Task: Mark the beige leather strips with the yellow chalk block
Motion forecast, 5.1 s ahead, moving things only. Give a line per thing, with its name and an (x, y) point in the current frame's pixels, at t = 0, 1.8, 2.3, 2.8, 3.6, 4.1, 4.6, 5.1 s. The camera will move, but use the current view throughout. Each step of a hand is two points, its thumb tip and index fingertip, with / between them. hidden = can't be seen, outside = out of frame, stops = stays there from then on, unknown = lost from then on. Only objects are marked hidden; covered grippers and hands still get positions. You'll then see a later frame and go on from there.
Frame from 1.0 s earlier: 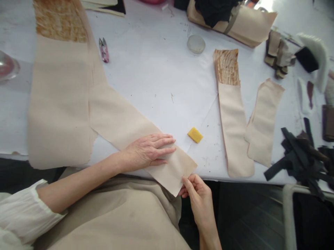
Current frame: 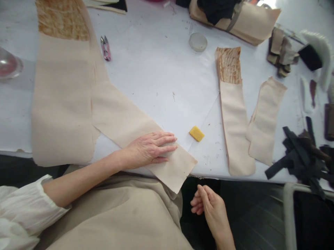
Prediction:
yellow chalk block: (196, 133) (196, 133) (196, 133) (196, 133) (196, 133) (198, 134) (197, 144) (203, 151)
beige leather strip: (139, 127) (138, 135) (138, 135) (138, 135) (138, 132) (138, 129) (137, 133) (137, 133)
left hand: (168, 160)/(176, 149) (181, 165)/(194, 150) unknown
right hand: (196, 184)/(195, 197) (218, 185)/(200, 173) (270, 239)/(243, 198) (249, 216)/(233, 214) (196, 133)/(195, 127) (197, 136)/(199, 128) (195, 146)/(197, 139) (204, 155)/(209, 149)

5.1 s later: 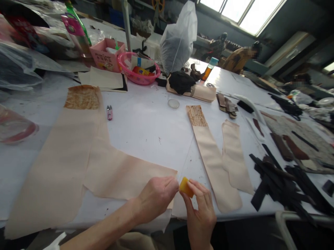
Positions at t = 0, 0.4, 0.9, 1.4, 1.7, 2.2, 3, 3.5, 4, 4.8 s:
yellow chalk block: (186, 187) (205, 196) (210, 203) (204, 203) (199, 203) (194, 205) (192, 209) (187, 216) (188, 232) (194, 203)
left hand: (175, 187)/(173, 195) (183, 207)/(179, 213) (182, 247)/(187, 248) (193, 216)/(190, 219) (195, 208)/(191, 211) (188, 210)/(182, 216) (185, 201)/(187, 203) (181, 209)/(178, 215) (169, 190)/(170, 195) outside
right hand: (186, 191)/(189, 184) (211, 193)/(203, 187) (214, 198)/(207, 195) (211, 200)/(205, 199) (204, 203)/(198, 202) (198, 207)/(193, 204) (191, 211)/(189, 207) (187, 218)/(182, 212) (188, 232)/(185, 232) (194, 203)/(196, 202)

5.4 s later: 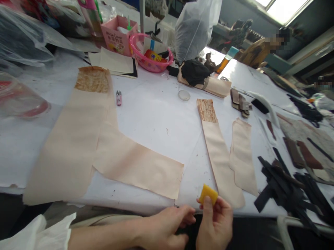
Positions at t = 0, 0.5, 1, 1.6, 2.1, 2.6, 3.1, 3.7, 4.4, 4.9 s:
yellow chalk block: (208, 195) (236, 210) (216, 193) (179, 185) (190, 179) (171, 158) (175, 158) (170, 166) (174, 164) (170, 165)
beige leather strip: (137, 164) (137, 164) (137, 164) (135, 160) (133, 161) (129, 146) stops
left hand: outside/(206, 226) (197, 228)/(211, 213) outside/(191, 240) (176, 193)/(182, 167) (175, 194)/(180, 163) (165, 174)/(171, 150) (166, 171)/(170, 148) (165, 176)/(170, 148) stops
right hand: (202, 197)/(206, 197) (238, 211)/(245, 216) (211, 191)/(215, 194) (177, 182)/(178, 188) (189, 176)/(192, 180) (170, 158)/(169, 158) (174, 159)/(173, 160) (171, 167)/(170, 169) (172, 167)/(172, 170) (171, 168)/(171, 171)

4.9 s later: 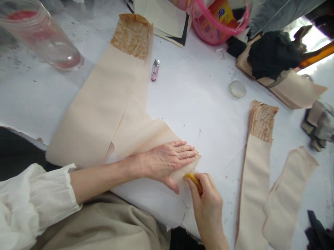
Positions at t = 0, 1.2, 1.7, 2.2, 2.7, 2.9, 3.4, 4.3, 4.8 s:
yellow chalk block: (193, 181) (201, 186) (198, 182) (204, 177) (207, 170) (203, 175) (201, 169) (207, 173) (205, 166)
left hand: (183, 188)/(200, 157) (183, 191)/(200, 158) (182, 195)/(199, 159) (182, 196)/(200, 160) (182, 196)/(201, 161) (182, 196)/(200, 161) (180, 195)/(196, 163) (184, 193)/(196, 165) (185, 194)/(198, 164)
right hand: (194, 185)/(193, 189) (195, 186)/(196, 190) (195, 181)/(195, 185) (202, 178)/(201, 183) (205, 170)/(204, 174) (203, 175)/(200, 179) (200, 169)/(198, 173) (205, 172)/(204, 176) (204, 170)/(203, 173)

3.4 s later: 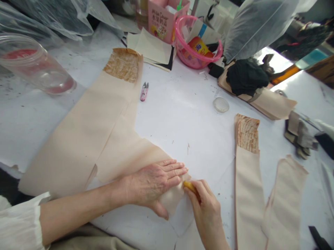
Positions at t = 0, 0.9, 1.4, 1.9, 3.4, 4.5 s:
yellow chalk block: (190, 187) (196, 192) (193, 184) (188, 192) (187, 204) (187, 235)
right hand: (189, 187)/(187, 192) (193, 191)/(193, 196) (193, 188)/(191, 192) (190, 196)/(187, 199) (187, 207)/(184, 211) (182, 231)/(181, 236)

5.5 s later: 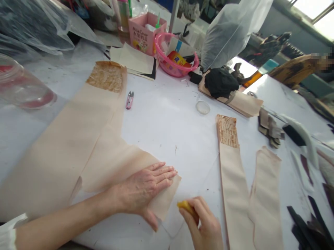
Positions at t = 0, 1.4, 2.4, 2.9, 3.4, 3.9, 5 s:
yellow chalk block: (186, 207) (177, 198) (185, 202) (187, 198) (190, 196) (189, 192) (174, 235)
right hand: (182, 209)/(182, 216) (178, 199)/(177, 206) (183, 197)/(185, 205) (183, 194)/(185, 202) (185, 194)/(187, 200) (185, 194)/(187, 200) (172, 227)/(172, 238)

